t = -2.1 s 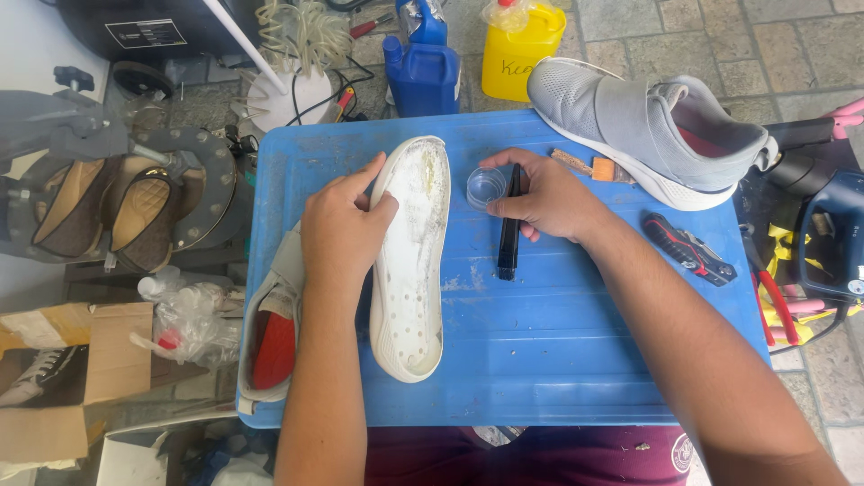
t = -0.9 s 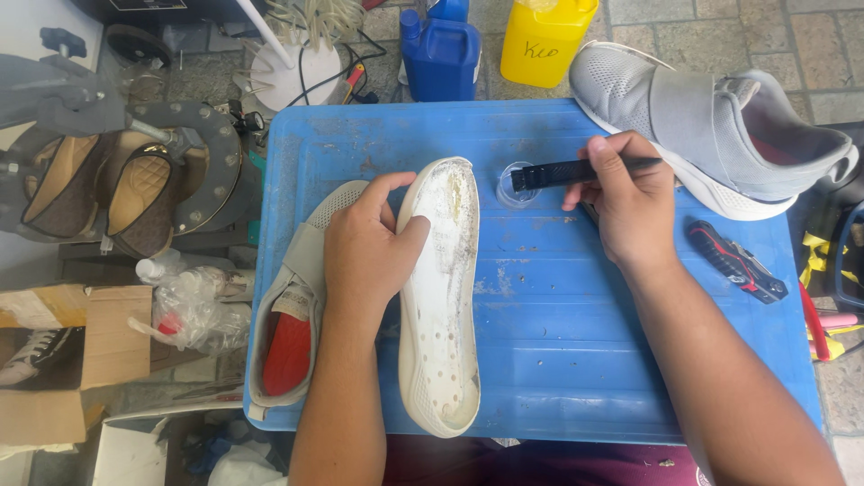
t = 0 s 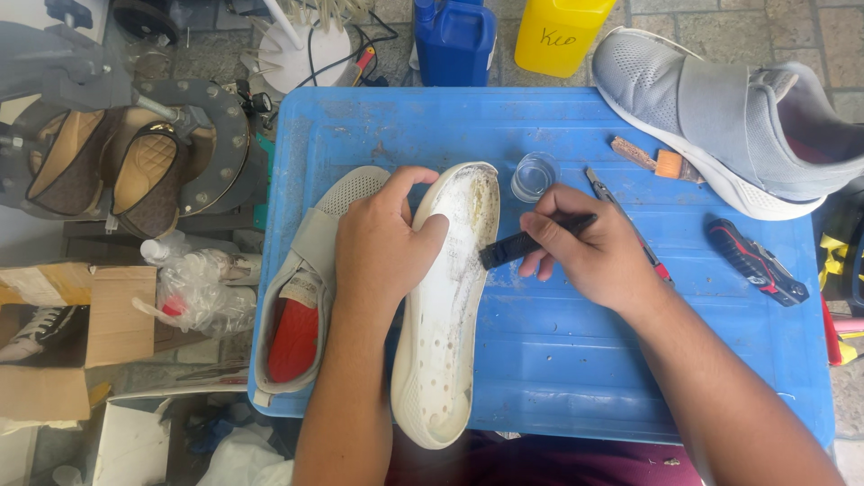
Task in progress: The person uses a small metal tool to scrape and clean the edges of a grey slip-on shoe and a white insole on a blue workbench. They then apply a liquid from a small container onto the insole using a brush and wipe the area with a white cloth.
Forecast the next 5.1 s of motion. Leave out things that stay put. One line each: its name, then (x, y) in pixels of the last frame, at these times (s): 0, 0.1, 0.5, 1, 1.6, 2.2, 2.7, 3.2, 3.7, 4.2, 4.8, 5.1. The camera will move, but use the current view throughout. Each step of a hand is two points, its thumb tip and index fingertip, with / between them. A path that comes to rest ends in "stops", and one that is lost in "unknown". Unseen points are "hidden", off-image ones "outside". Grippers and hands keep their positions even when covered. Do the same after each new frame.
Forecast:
white shoe sole: (444, 305) (449, 304) (447, 300) (449, 300) (445, 316) (439, 329) (440, 323) (447, 289) stops
black brush: (537, 239) (548, 219) (533, 248) (611, 177) (575, 175) (552, 184) (597, 172) (602, 164) (524, 226) (512, 227) (587, 178) (585, 190)
left hand: (436, 220)/(433, 181) (437, 221)/(434, 180) (438, 218)/(435, 178) (435, 220)/(437, 180) (431, 221)/(436, 186) (430, 228)/(439, 192) (429, 224)/(436, 187) (432, 215)/(432, 165) stops
right hand: (529, 220)/(532, 236) (536, 205)/(536, 212) (554, 268)/(519, 247) (600, 191)/(605, 172) (564, 181)/(574, 182) (539, 189)/(548, 172) (585, 173)/(604, 152) (593, 162)/(609, 151) (510, 227)/(518, 215) (516, 256)/(521, 236) (593, 187)/(634, 171) (577, 191)/(624, 173)

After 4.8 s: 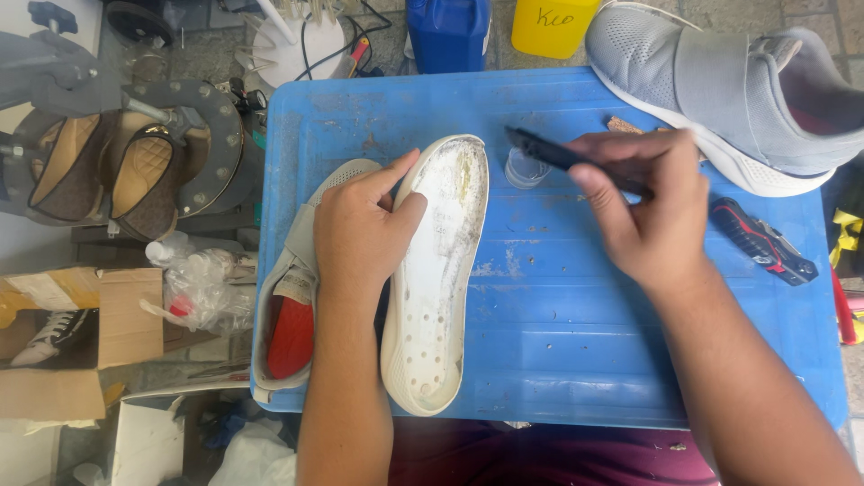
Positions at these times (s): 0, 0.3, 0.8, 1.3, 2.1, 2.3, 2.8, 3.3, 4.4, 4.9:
white shoe sole: (433, 275) (430, 279) (431, 269) (430, 266) (441, 265) (443, 267) (450, 272) (458, 281) (461, 288) (468, 294)
black brush: (575, 162) (576, 175) (580, 174) (503, 277) (593, 159) (571, 157) (561, 145) (552, 136) (303, 84) (322, 83)
small clear plastic cup: (527, 165) (527, 165) (527, 165) (527, 165) (527, 165) (527, 165) (527, 165) (514, 154) (297, 119) (306, 110)
left hand: (414, 201)/(415, 152) (415, 202)/(416, 153) (416, 197)/(416, 146) (412, 193)/(408, 143) (408, 196)/(407, 154) (410, 198)/(406, 159) (412, 208)/(403, 173) (416, 215)/(401, 208) (421, 216)/(407, 209) (447, 212)/(417, 205)
right hand: (580, 171)/(623, 154) (567, 176)/(615, 156) (593, 157)/(617, 167) (496, 274)/(518, 264) (601, 131)/(632, 130) (580, 136)/(623, 115) (553, 176)/(607, 94) (511, 182)/(559, 83) (321, 144)/(295, 31) (415, 163)/(427, 76)

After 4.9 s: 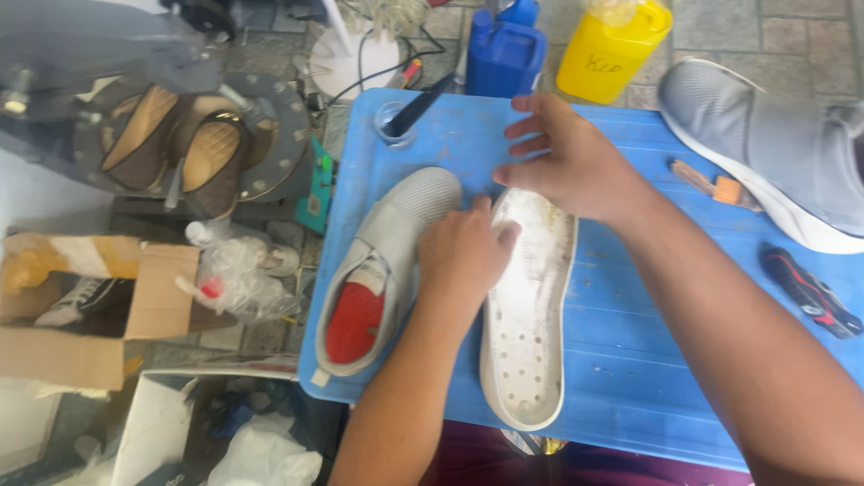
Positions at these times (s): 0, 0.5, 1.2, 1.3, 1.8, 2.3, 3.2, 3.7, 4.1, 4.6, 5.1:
white shoe sole: (528, 306) (538, 301) (542, 317) (542, 315) (553, 309) (552, 306) (543, 289) (541, 293) (542, 291) stops
slim metal utility knife: (675, 238) (672, 233) (652, 225) (650, 229) (654, 253) (649, 273) (628, 290) (634, 287) (623, 312) (621, 320) (630, 291)
left hand: (516, 228)/(484, 219) (528, 225)/(520, 187) (552, 250)/(547, 183) (558, 246)/(564, 178) (573, 263)/(612, 195) (568, 257)/(604, 198) (551, 229)/(585, 146) (546, 234)/(587, 154) (547, 234)/(585, 153) (546, 231)/(582, 154) (551, 228)/(588, 151)
right hand: (500, 180)/(516, 104) (662, 248)/(677, 216) (624, 229)/(626, 212) (624, 233)/(628, 216) (629, 253)/(634, 241) (620, 270)/(625, 258) (596, 287)/(601, 276) (598, 282)/(608, 277) (591, 308)/(598, 302) (586, 312)/(592, 302) (600, 281)/(606, 272)

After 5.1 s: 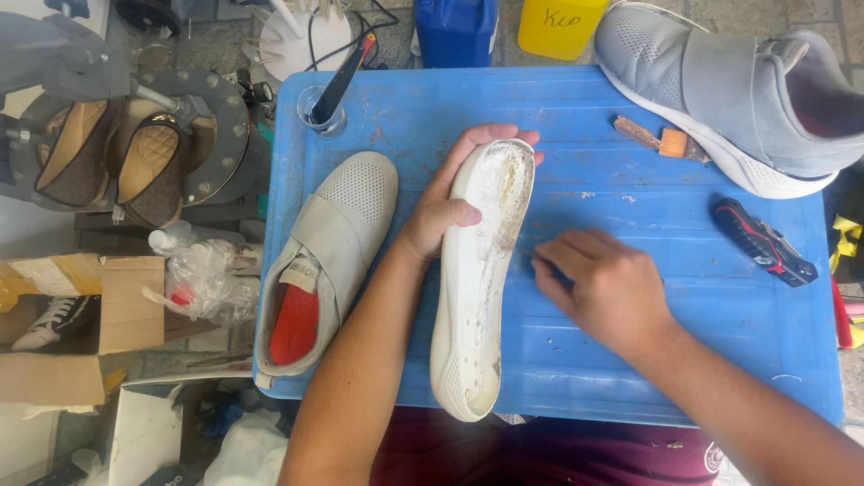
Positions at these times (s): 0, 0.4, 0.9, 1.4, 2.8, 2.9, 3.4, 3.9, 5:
slim metal utility knife: (574, 273) (601, 208) (617, 179) (613, 181) (603, 214) (598, 221) (589, 216) (591, 217) (595, 241)
right hand: (540, 265)/(546, 256) (546, 212)/(555, 205) (559, 185)/(566, 176) (551, 188)/(565, 181) (548, 214)/(569, 217) (547, 221)/(563, 219) (542, 210)/(565, 211) (546, 209)/(567, 208) (544, 233)/(571, 239)

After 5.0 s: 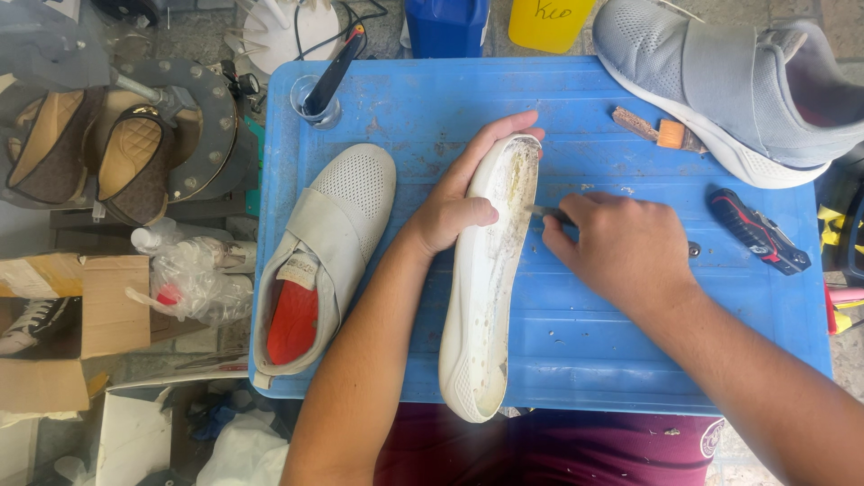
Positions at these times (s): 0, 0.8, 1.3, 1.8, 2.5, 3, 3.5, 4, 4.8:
white shoe sole: (485, 275) (485, 278) (483, 257) (512, 245) outside outside outside outside (518, 233)
slim metal utility knife: (610, 228) (611, 245) (624, 219) (648, 222) stops
white cloth: (243, 450) (243, 450) (243, 450) (243, 450) (243, 450) (243, 450) (243, 450) (243, 450) (360, 308)
left hand: (485, 220)/(529, 119) (484, 219)/(531, 117) (471, 199)/(506, 92) (487, 196)/(486, 95) (834, 371)/outside (804, 376)/(840, 365) (725, 390)/(745, 382) (668, 434)/(683, 425) (383, 332)/(375, 309)
right hand: (550, 223)/(576, 228) (549, 235)/(576, 241) (598, 216)/(614, 208) (615, 291)/(589, 274) outside/(822, 449) (789, 479)/outside (835, 482)/outside outside outside

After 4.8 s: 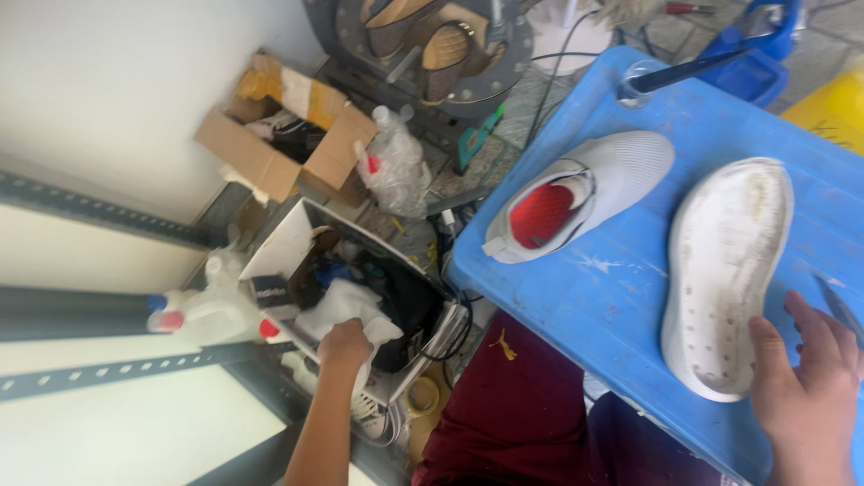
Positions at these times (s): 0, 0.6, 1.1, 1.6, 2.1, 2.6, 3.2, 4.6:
white cloth: (346, 321) (473, 394) (523, 354) (595, 375) (523, 349) (527, 324) (561, 315) (623, 362)
left hand: (368, 343)/(361, 323) (451, 303)/(456, 296) (484, 242)/(472, 220) (513, 362)/(506, 296) (366, 272)/(363, 254) (345, 276)/(351, 250) (351, 300)/(341, 282) (399, 361)/(402, 343)
right hand: (760, 329)/(788, 301) (546, 324)/(538, 310) (553, 310)/(539, 278) (554, 286)/(544, 268) (634, 255)/(630, 235) (698, 188)/(682, 178) (739, 191)/(740, 200) (771, 194)/(764, 181)

